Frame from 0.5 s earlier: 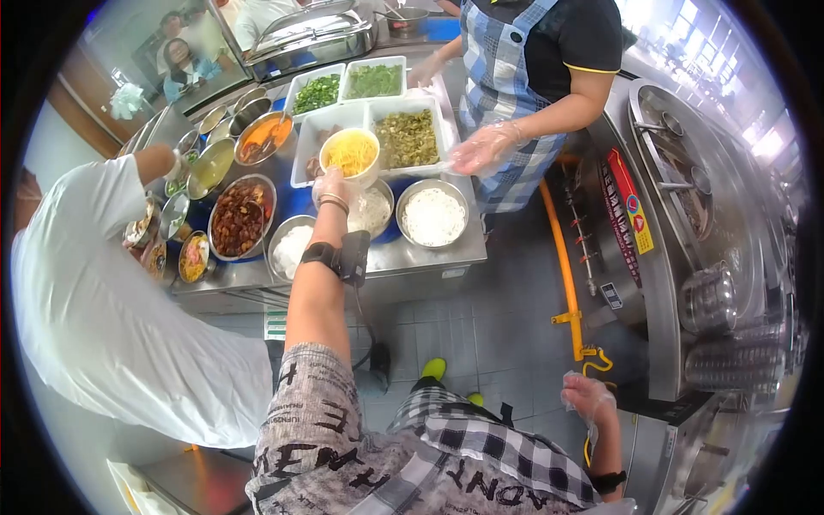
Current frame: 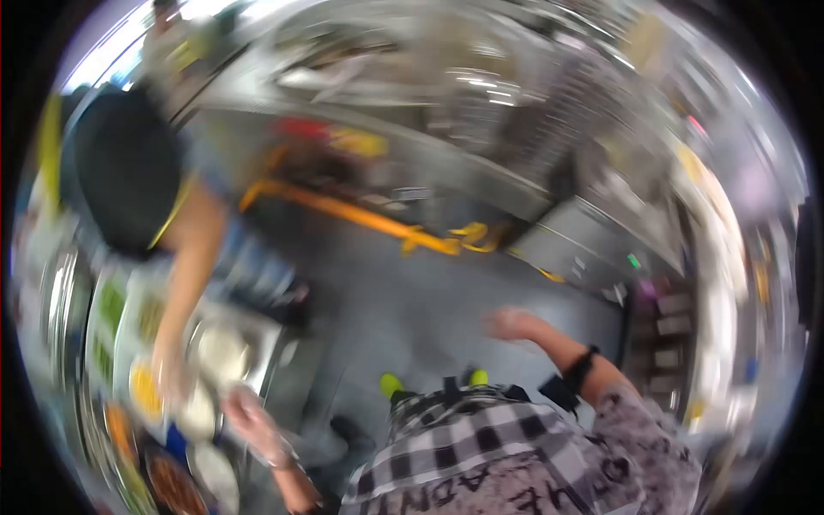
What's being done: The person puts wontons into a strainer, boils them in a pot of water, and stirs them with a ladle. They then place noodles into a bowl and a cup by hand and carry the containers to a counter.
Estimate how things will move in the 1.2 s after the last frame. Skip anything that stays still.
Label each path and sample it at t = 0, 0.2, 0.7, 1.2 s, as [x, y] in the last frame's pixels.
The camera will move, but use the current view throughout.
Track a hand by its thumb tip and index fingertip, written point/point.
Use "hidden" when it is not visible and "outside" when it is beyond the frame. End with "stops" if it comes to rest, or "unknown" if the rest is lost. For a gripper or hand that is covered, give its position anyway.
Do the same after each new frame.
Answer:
left hand: [240, 412]/[237, 397] [445, 372]/[440, 363] [601, 291]/[598, 295] [628, 149]/[624, 145]
right hand: [490, 335]/[485, 327] [561, 348]/[557, 340] [619, 357]/[616, 353] [642, 253]/[635, 251]

